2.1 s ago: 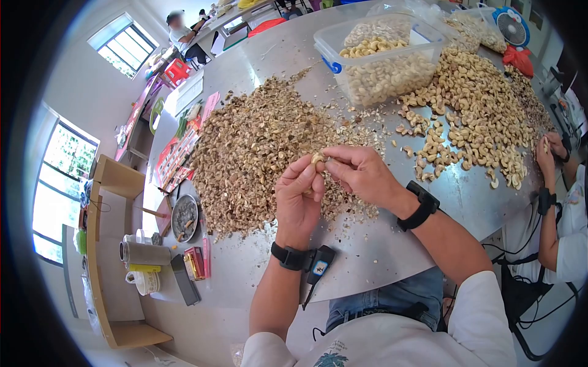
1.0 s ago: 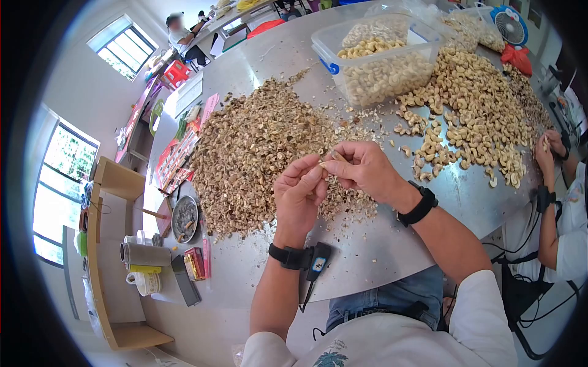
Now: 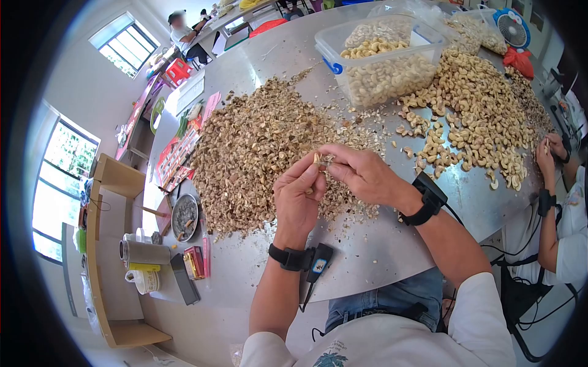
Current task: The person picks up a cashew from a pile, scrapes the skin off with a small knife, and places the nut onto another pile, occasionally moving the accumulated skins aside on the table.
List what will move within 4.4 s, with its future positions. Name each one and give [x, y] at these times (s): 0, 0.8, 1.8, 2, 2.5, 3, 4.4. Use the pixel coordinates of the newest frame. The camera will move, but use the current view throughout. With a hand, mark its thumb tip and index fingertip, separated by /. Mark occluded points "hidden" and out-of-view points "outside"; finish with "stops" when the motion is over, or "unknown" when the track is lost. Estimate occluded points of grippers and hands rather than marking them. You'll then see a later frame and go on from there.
small wooden-handled knife: [331, 161] [336, 153] [350, 156] [351, 156] [350, 160] [453, 126] [356, 153]
cashew nut: [318, 159] [322, 164] [330, 173] [333, 172] hidden hidden hidden
small handful of peeled cashews: hidden hidden [312, 181] [312, 180] [303, 183] [295, 186] hidden
left hand: [312, 165]/[318, 152] [317, 171]/[323, 159] [331, 180]/[330, 170] [335, 181]/[331, 168] [323, 171]/[328, 164] [291, 166]/[300, 154] [327, 169]/[332, 161]
right hand: [335, 170]/[325, 153] [338, 167]/[331, 158] [336, 168]/[338, 168] [337, 170]/[340, 170] [335, 177]/[342, 178] [446, 131]/[448, 131] [338, 167]/[336, 164]

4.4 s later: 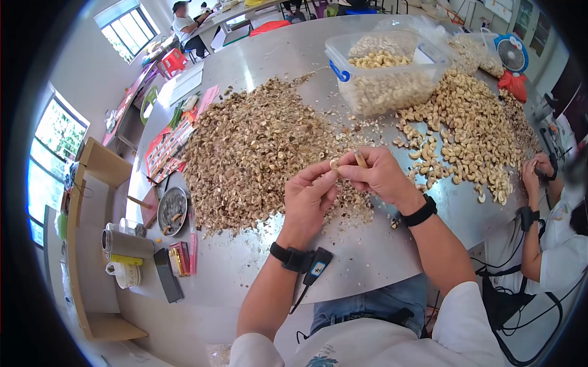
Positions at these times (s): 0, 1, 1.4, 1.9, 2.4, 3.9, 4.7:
small wooden-handled knife: [360, 159] [341, 167] [344, 170] [344, 174] [343, 162] [345, 172] [345, 173]
left hand: [331, 172]/[336, 165] [326, 173]/[326, 157] [326, 174]/[328, 158] [328, 178]/[329, 163] [325, 173]/[328, 164] [336, 181]/[329, 158] [337, 187]/[333, 163]
right hand: [342, 170]/[339, 168] [344, 175]/[351, 185] [346, 177]/[351, 191] [348, 181]/[350, 187] [347, 167]/[351, 164] [349, 179]/[348, 176] [349, 182]/[351, 178]

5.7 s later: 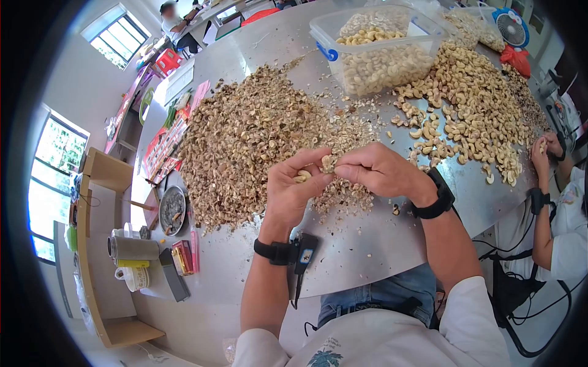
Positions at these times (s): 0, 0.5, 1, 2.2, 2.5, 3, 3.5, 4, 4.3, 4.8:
small wooden-handled knife: [338, 162] [337, 161] [332, 157] [329, 158] [331, 155] [334, 151] [344, 156] [339, 155] [345, 142] [337, 156]
cashew nut: [328, 163] [328, 165] [324, 161] [315, 157] [314, 158] [322, 161] [319, 152] [320, 153] [321, 152] [319, 160]
left hand: [331, 181]/[329, 153] [332, 183]/[330, 155] [328, 176]/[324, 150] [318, 168]/[314, 148] [318, 167]/[317, 149] [330, 168]/[324, 152] [314, 155]/[313, 149] [316, 160]/[312, 150] [318, 160]/[310, 145] [324, 167]/[312, 144]
right hand: [342, 173]/[352, 176] [342, 172]/[351, 174] [338, 165]/[341, 159] [334, 168]/[339, 167] [338, 152]/[343, 151] [334, 157]/[333, 165] [336, 161]/[341, 158] [336, 161]/[342, 160] [346, 149]/[350, 147] [340, 164]/[348, 164]

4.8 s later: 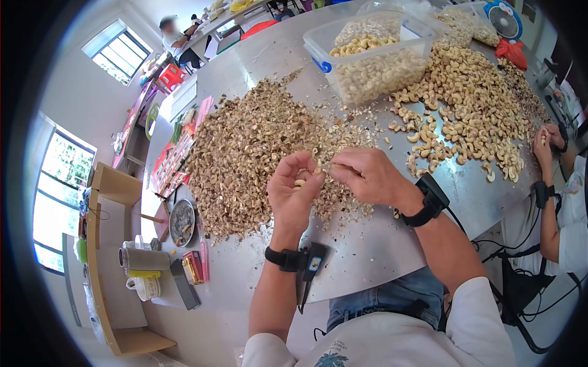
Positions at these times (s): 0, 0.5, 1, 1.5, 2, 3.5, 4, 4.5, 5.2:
small wooden-handled knife: [334, 165] [346, 150] [346, 154] [327, 162] [327, 165] [324, 172] [333, 160] [330, 166] [335, 165]
cashew nut: [317, 170] [323, 171] [329, 170] [316, 166] [315, 171] [315, 175] [318, 170] [318, 166] [323, 167]
left hand: [322, 176]/[310, 155] [329, 183]/[316, 153] [328, 177]/[325, 166] [319, 175]/[312, 165] [319, 175]/[306, 155] [319, 180]/[298, 159] [322, 175]/[310, 162] [318, 173]/[316, 166] [321, 175]/[319, 168]
right hand: [336, 172]/[345, 172] [343, 158]/[348, 163] [338, 166]/[332, 162] [332, 170]/[336, 167] [332, 172]/[338, 169] [338, 176]/[339, 174] [338, 166]/[344, 165] [334, 172]/[340, 170] [338, 170]/[342, 166]

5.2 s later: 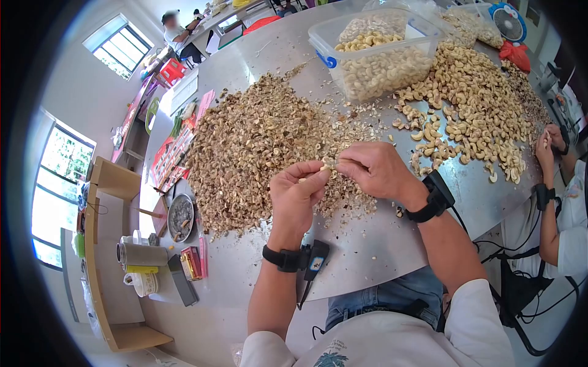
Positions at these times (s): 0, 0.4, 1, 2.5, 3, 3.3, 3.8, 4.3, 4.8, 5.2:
cashew nut: [327, 163] [325, 162] [321, 156] [322, 155] [323, 157] [318, 156] [323, 158] [325, 161] [308, 169] hidden
small handful of peeled cashews: hidden hidden hidden [312, 194] [313, 195] [311, 190] [314, 192] [311, 190] [308, 189] [287, 152]
left hand: [325, 171]/[322, 164] [324, 171]/[321, 166] [314, 163]/[320, 159] [317, 160]/[323, 156] [318, 163]/[325, 159] [314, 162]/[319, 152] [318, 163]/[319, 155] [321, 164]/[321, 156] [289, 158]/[316, 158] [280, 125]/[297, 121]
right hand: [342, 166]/[346, 162] [351, 150]/[356, 150] [341, 168]/[346, 165] [343, 157]/[345, 158] [355, 147]/[358, 150] [346, 158]/[349, 158] [345, 161]/[349, 161] [345, 158]/[350, 163] [373, 127]/[378, 134] [440, 96]/[437, 101]

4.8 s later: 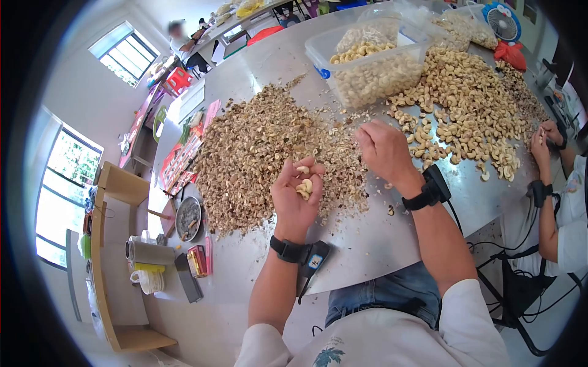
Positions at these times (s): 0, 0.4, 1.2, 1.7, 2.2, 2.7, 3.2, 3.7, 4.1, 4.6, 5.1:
small wooden-handled knife: hidden hidden hidden hidden [350, 154] [345, 161] [349, 163] [363, 152] [386, 131] [411, 115] [436, 114]
small handful of peeled cashews: [304, 188] [283, 154] hidden hidden hidden hidden hidden hidden hidden hidden hidden
cashew nut: hidden hidden hidden hidden [327, 169] [326, 184] [325, 182] [309, 171] [304, 169] [312, 175] [312, 175]
left hand: [286, 161]/[311, 160] [277, 131]/[291, 127] [337, 55]/[339, 44] [317, 184]/[321, 175] [326, 186]/[316, 159] [327, 191]/[324, 174] [327, 191]/[324, 182] [304, 173]/[305, 159] [295, 171]/[298, 163] [303, 173]/[309, 169] [301, 170]/[310, 164]
right hand: [361, 131]/[367, 138] [422, 99]/[421, 104] [451, 106]/[452, 111] [411, 138]/[409, 137] [333, 165]/[324, 157] [327, 173]/[317, 169] [332, 178]/[326, 173] [356, 158]/[360, 154] [377, 133]/[386, 135] [406, 117]/[408, 113] [431, 117]/[436, 114]

